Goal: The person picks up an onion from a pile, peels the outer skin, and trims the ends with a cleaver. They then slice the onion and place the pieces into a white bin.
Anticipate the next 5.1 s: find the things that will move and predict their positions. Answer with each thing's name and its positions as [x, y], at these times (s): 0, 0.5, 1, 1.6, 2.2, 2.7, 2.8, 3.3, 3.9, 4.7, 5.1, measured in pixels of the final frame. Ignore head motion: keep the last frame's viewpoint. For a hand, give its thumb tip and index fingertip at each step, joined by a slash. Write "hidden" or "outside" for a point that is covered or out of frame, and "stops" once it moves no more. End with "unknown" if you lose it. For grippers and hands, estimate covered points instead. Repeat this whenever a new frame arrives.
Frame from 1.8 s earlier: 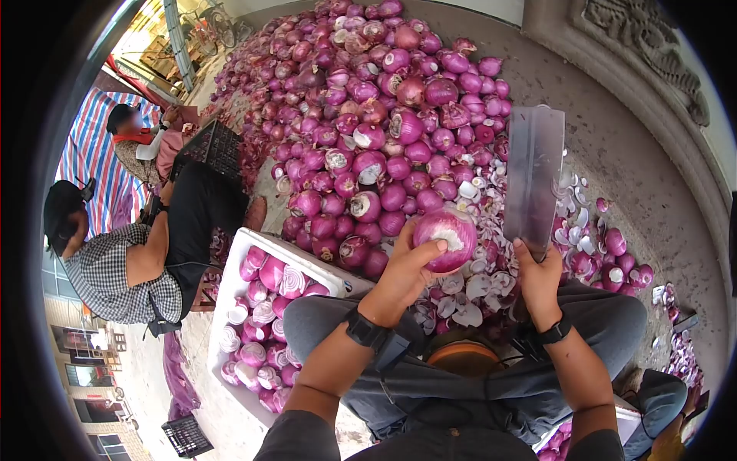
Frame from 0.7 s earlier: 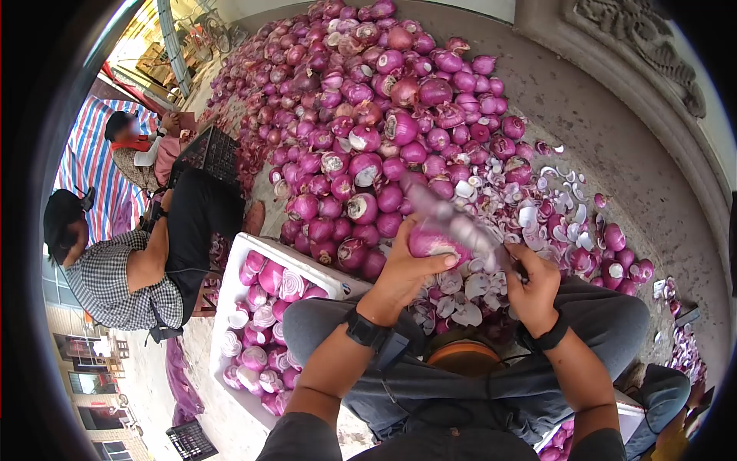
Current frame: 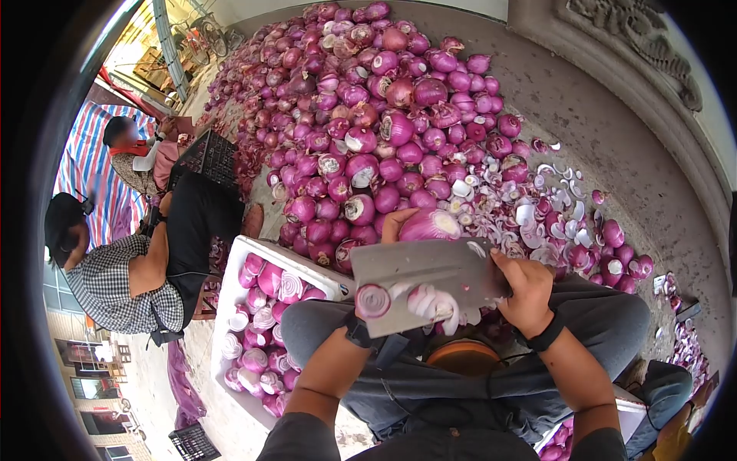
steel cleaver with wooden handle: [426, 284] [464, 258] [549, 207] [585, 187] [660, 167] [649, 173] [649, 172] [553, 190] [505, 250] [484, 239] [482, 238]
red onion with pale root end: [430, 230] [419, 243] [451, 254] [550, 264] [595, 268] [639, 237] stops
large red onion: [348, 255] [348, 255] [348, 255] [348, 255] [348, 255] [348, 255] [348, 255] [348, 255] hidden hidden [362, 242]
left hand: [438, 247]/[410, 208] [445, 271]/[428, 219] [461, 265]/[463, 231] [533, 275]/[532, 267] [613, 254]/[613, 263] [607, 253]/[608, 263] [580, 254]/[585, 265] [429, 248]/[440, 252] [316, 199]/[324, 200] [367, 250]/[334, 250] [377, 234]/[352, 236]
right hand: [503, 286]/[494, 252] [519, 271]/[515, 245] [545, 261]/[548, 258] [580, 260]/[573, 256] [667, 247]/[656, 242] [653, 245]/[640, 231] [653, 244]/[641, 227] [561, 225]/[552, 234] [506, 261]/[511, 267] [487, 256]/[495, 263] [484, 258]/[490, 263]

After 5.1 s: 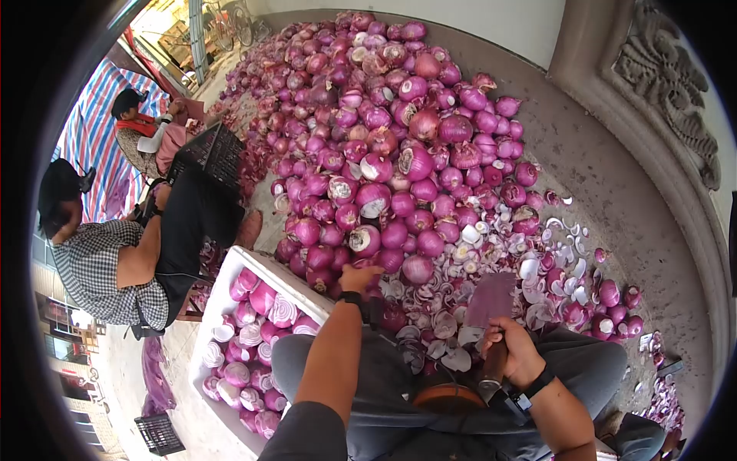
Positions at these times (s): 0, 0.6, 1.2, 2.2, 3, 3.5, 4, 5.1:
steel cleaver with wooden handle: [492, 300] [518, 297] [579, 215] [503, 294] [549, 230] [416, 330] [401, 345] [469, 278]
large red onion: [364, 277] [460, 319] [431, 320] [465, 326] [481, 337] [455, 299] [448, 290] [466, 348]
left hand: [380, 271]/[354, 267] [459, 265]/[452, 253] [436, 274]/[435, 265] [426, 277]/[459, 266] [448, 303]/[446, 258] [453, 303]/[438, 256] [455, 309]/[436, 252] [459, 363]/[467, 298]
right hand: [490, 320]/[496, 325] [507, 322]/[512, 326] [541, 280]/[549, 268] [542, 309]/[538, 286] [587, 295]/[597, 268] [513, 336]/[503, 308] [492, 343]/[479, 314] [525, 319]/[528, 289]

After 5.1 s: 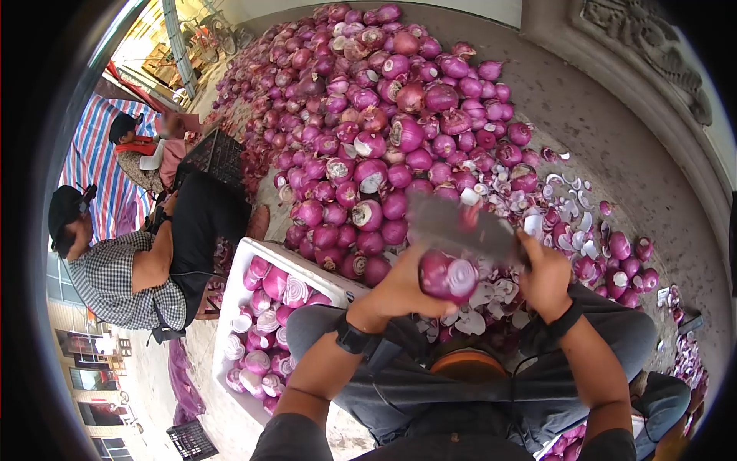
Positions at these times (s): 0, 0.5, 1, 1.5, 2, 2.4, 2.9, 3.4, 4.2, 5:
steel cleaver with wooden handle: [463, 228] [467, 227] [400, 311] [401, 315] [509, 203] [430, 290] [416, 310] [462, 250] [422, 309] [495, 226]
large red onion: [448, 275] [450, 257] [439, 240] [435, 241] [453, 267] [441, 238] [442, 243] [443, 242] [444, 240] [458, 292]
left hand: [456, 307]/[457, 241] [456, 279]/[449, 228] [453, 269]/[436, 214] [451, 269]/[435, 217] [460, 304]/[458, 233] [457, 273]/[436, 217] [453, 270]/[434, 218] [454, 283]/[445, 228] [450, 268]/[444, 217] [444, 329]/[477, 256]
right hand: [526, 265]/[523, 233] [529, 274]/[525, 244] [491, 303]/[472, 266] [482, 296]/[470, 261] [524, 259]/[527, 244] [518, 295]/[503, 259] [498, 300]/[483, 269] [526, 272]/[520, 245] [513, 298]/[498, 262] [526, 268]/[525, 256]

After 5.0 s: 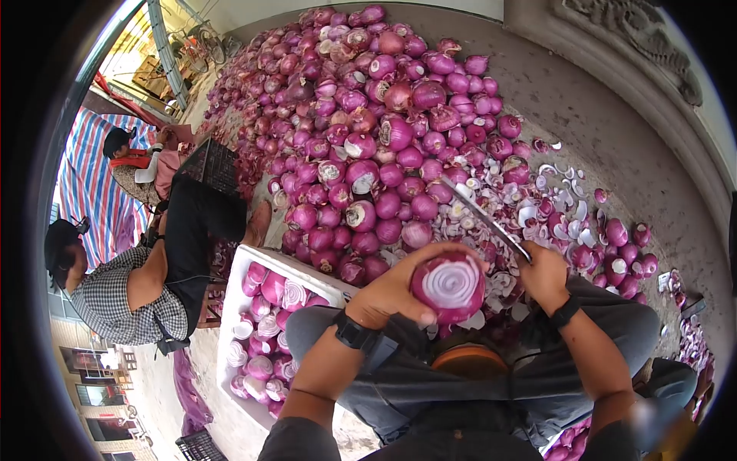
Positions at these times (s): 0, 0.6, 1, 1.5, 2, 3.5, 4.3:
steel cleaver with wooden handle: [486, 219] [441, 209] [471, 184] [466, 169] [402, 296] [482, 161] [410, 281]
large red onion: [448, 286] [433, 248] [427, 236] [425, 237] [425, 229] [425, 224] [422, 222]
left hand: [436, 323]/[467, 250] [429, 255]/[427, 216] [427, 255]/[418, 206] [428, 262]/[422, 207] [386, 234]/[404, 210] [400, 225]/[424, 213] [395, 247]/[410, 230]
right hand: [520, 260]/[519, 247] [515, 258]/[509, 227] [506, 241]/[505, 218] [502, 234]/[504, 217] [493, 282]/[474, 249] [505, 228]/[507, 221] [500, 278]/[481, 241]

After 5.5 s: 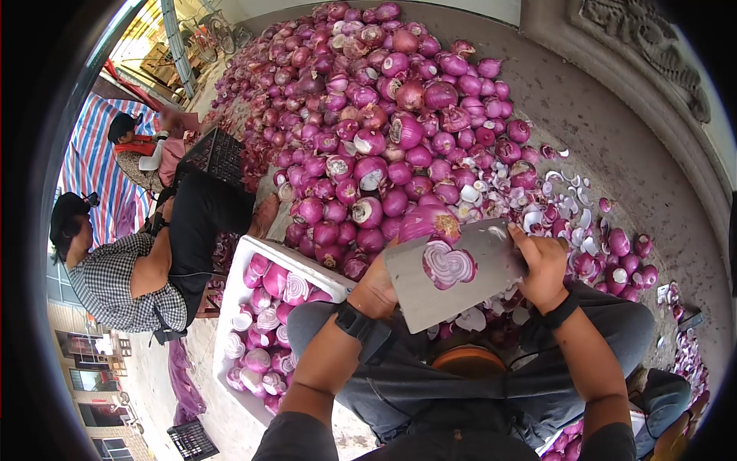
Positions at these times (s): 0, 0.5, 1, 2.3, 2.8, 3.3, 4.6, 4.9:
steel cleaver with wooden handle: [451, 273] [462, 264] [439, 264] [540, 223] [462, 219] [408, 303] [477, 277] [441, 300]
large red onion: [430, 227] [422, 223] [430, 219] [457, 272] [452, 250] [438, 230] [448, 246] [463, 252]
left hand: [419, 259]/[436, 236] [422, 250]/[423, 211] [436, 242]/[420, 198] [463, 311]/[460, 234] [460, 277]/[447, 223] [451, 258]/[425, 205] [437, 275]/[443, 231] [463, 267]/[456, 232]
right hand: [520, 262]/[510, 228] [525, 272]/[520, 233] [510, 282]/[506, 240] [545, 252]/[546, 231] [524, 262]/[527, 230] [493, 295]/[481, 256] [530, 276]/[528, 244] [514, 289]/[509, 256]

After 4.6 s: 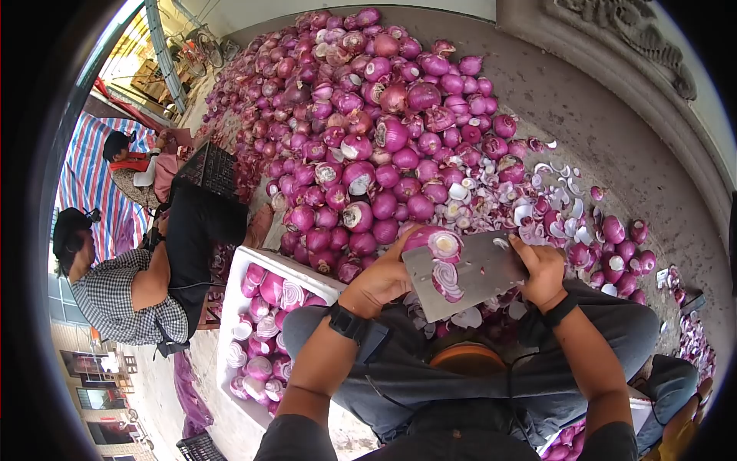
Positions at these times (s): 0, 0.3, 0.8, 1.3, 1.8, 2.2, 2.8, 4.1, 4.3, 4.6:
steel cleaver with wooden handle: [464, 273] [428, 297] [440, 243] [502, 187] [413, 254] [415, 234] [489, 209] [631, 176] [617, 162] [555, 173]
large red onion: [431, 243] [447, 249] [440, 249] [431, 249] [419, 211] [441, 231] [474, 261] [637, 244] [641, 219] [641, 219]
left hand: [421, 273]/[426, 229] [448, 264]/[440, 229] [443, 274]/[429, 228] [427, 276]/[436, 222] [371, 242]/[393, 230] [389, 225]/[417, 219] [469, 254]/[473, 250] [625, 244]/[625, 251] [605, 251]/[607, 258] [528, 245]/[530, 249]
right hand: [518, 268]/[513, 236] [501, 282]/[493, 250] [509, 257]/[503, 231] [512, 246]/[516, 240] [493, 272]/[488, 236] [490, 268]/[484, 234] [528, 267]/[532, 248] [634, 259]/[640, 227] [626, 256]/[634, 221] [593, 258]/[598, 219]

